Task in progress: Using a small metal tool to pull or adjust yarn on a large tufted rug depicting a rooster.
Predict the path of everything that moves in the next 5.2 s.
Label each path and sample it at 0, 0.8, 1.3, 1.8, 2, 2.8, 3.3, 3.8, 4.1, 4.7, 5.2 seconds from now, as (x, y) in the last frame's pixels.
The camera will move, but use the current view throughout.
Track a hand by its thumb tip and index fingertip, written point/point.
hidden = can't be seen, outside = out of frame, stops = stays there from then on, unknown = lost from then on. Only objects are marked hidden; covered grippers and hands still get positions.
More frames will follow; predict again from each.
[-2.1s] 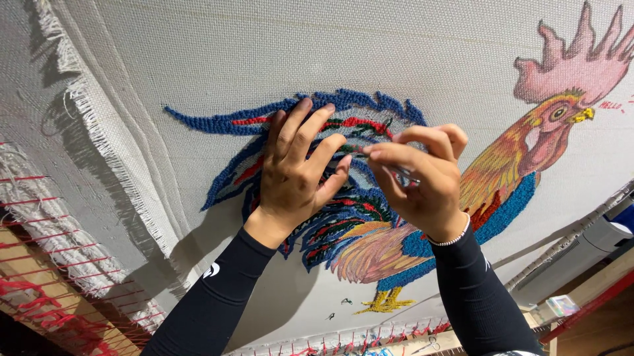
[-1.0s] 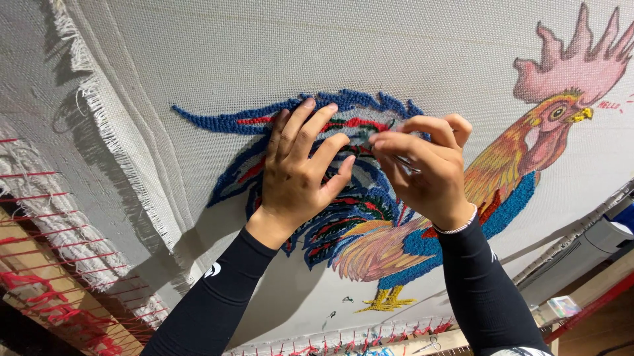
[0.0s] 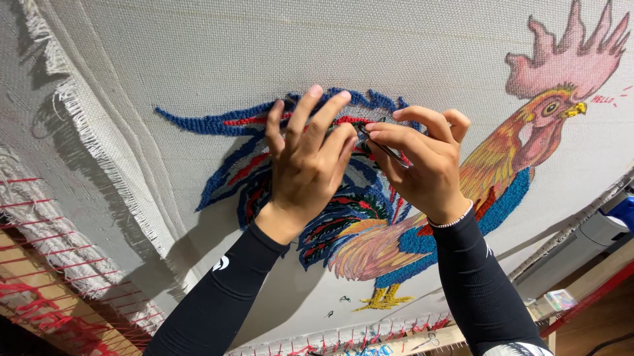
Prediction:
small metal tweezers: (384, 148) (390, 145) (387, 155) (389, 147) (389, 152) (388, 148) (394, 160) (404, 156) (396, 154) (402, 151) (398, 147)
left hand: (355, 138)/(348, 130) (355, 152)/(346, 138) (355, 155)/(347, 130) (359, 166)/(347, 130) (363, 168)/(346, 130) (358, 170)/(343, 131) (362, 172)/(343, 132) (379, 199)/(342, 190) (374, 180)/(354, 166) (369, 176)/(350, 162) (368, 175)/(350, 162)
right hand: (369, 144)/(373, 136) (372, 142)/(378, 131) (367, 155)/(371, 145) (371, 140)/(372, 134) (369, 149)/(373, 141) (367, 140)/(370, 130) (373, 161)/(374, 151) (390, 154)/(399, 147) (384, 151)/(390, 144) (382, 145)/(391, 138) (379, 139)/(389, 134)

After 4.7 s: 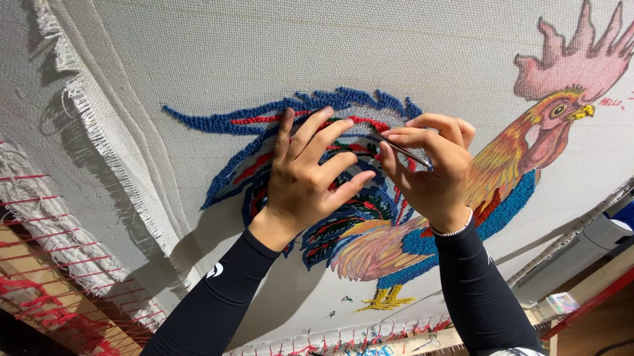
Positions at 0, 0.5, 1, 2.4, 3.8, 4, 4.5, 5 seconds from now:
small metal tweezers: (402, 150) (398, 146) (403, 162) (395, 146) (396, 159) (402, 155) (388, 160) (379, 153)
left hand: (369, 176)/(350, 161) (367, 175)/(350, 162) (366, 174)/(350, 161) (365, 176)/(348, 163) (357, 176)/(342, 164) (360, 170)/(343, 156) (353, 168)/(349, 163) (339, 162)/(314, 131)
right hand: (382, 144)/(391, 138) (379, 139)/(389, 134) (378, 154)/(385, 145) (376, 140)/(387, 131) (369, 156)/(375, 147) (376, 152)/(386, 143) (367, 172)/(374, 152) (360, 152)/(366, 137)

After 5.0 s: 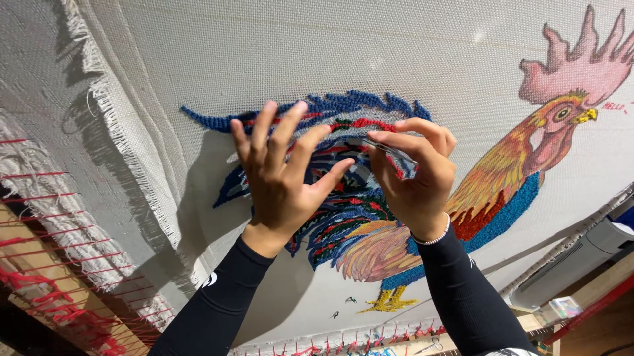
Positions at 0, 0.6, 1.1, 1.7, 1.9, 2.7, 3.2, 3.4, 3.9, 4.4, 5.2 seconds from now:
small metal tweezers: (388, 151) (370, 143) (374, 153) (368, 147) (370, 154) (369, 149) (366, 143) (366, 140) (366, 168) (372, 145) (360, 167)
left hand: (349, 159)/(325, 129) (339, 160)/(319, 118) (338, 160)/(318, 118) (335, 160)/(319, 118) (335, 162)/(319, 118) (332, 164)/(317, 119) (330, 168)/(312, 121) (327, 170)/(313, 124) (332, 178)/(333, 146) (336, 203)/(321, 183) (327, 180)/(325, 150)
right hand: (369, 150)/(376, 135) (357, 141)/(359, 127) (359, 151)/(363, 140) (351, 140)/(355, 131) (350, 146)/(356, 139) (353, 141)/(353, 132) (352, 138)/(356, 130) (352, 133)/(353, 126) (344, 172)/(347, 159) (353, 145)/(357, 135) (339, 175)/(339, 164)

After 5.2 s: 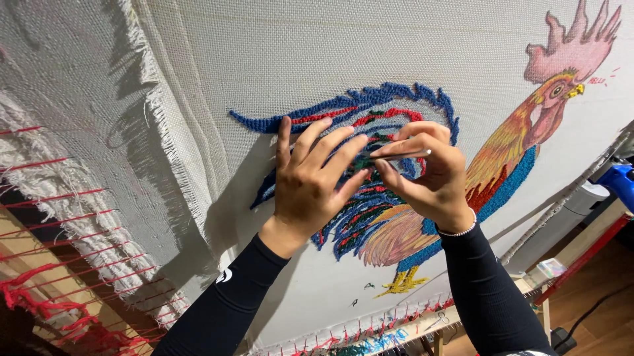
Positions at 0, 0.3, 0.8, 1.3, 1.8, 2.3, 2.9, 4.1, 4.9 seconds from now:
small metal tweezers: (402, 155) (422, 130) (404, 125) (409, 142) (401, 132) (407, 158) (399, 144) (396, 135) (399, 133)
left hand: (365, 171)/(362, 142) (364, 187)/(356, 178) (361, 189)/(356, 173) (366, 183)/(357, 167) (363, 182)/(349, 167) (363, 168)/(358, 160) (364, 182)/(350, 173) (363, 181)/(348, 173) (359, 183)/(347, 174)
right hand: (378, 165)/(382, 154) (395, 134)/(404, 125) (382, 125)/(389, 116) (383, 151)/(389, 138) (381, 129)/(389, 122) (382, 169)/(385, 155) (377, 143)/(382, 138) (376, 130)/(383, 124) (378, 130)/(385, 122)

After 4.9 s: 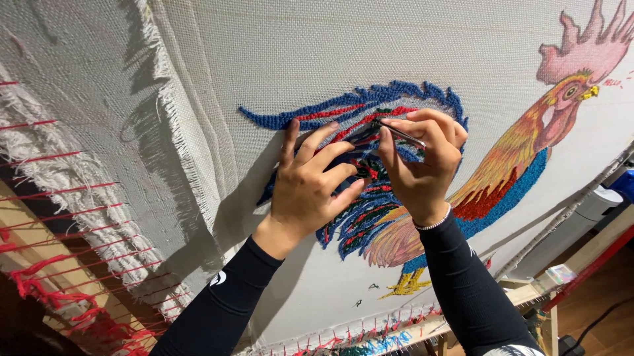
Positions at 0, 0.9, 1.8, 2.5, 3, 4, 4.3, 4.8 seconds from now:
small metal tweezers: (402, 134) (401, 139) (428, 132) (427, 126) (429, 126) (419, 126) stops
left hand: (363, 184)/(351, 175) (362, 184)/(350, 177) (387, 200)/(361, 182) stops
right hand: (381, 132)/(388, 123) (383, 133)/(388, 129) (409, 128)/(417, 120) (407, 122)/(412, 119) (405, 124)/(413, 117) (399, 124)/(408, 121) (396, 124)/(402, 118) (399, 125)/(408, 120)

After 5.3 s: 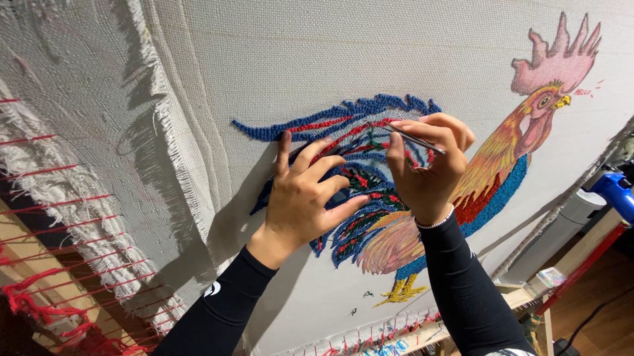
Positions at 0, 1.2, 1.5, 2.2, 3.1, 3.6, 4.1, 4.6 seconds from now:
small metal tweezers: (415, 139) (404, 154) (425, 156) (408, 157) (407, 155) (437, 160) (405, 156) (429, 161)
left hand: (366, 202)/(344, 188) (349, 189)/(335, 174) (353, 182)/(342, 163) (369, 164)/(365, 132) (370, 188)/(355, 180) (368, 178)/(356, 171) stops
right hand: (394, 133)/(401, 128) (384, 152)/(390, 146) (406, 148)/(410, 145) (384, 154)/(388, 150) (389, 154)/(394, 146) (414, 154)/(423, 148) (388, 153)/(396, 148) (406, 150)/(416, 144)

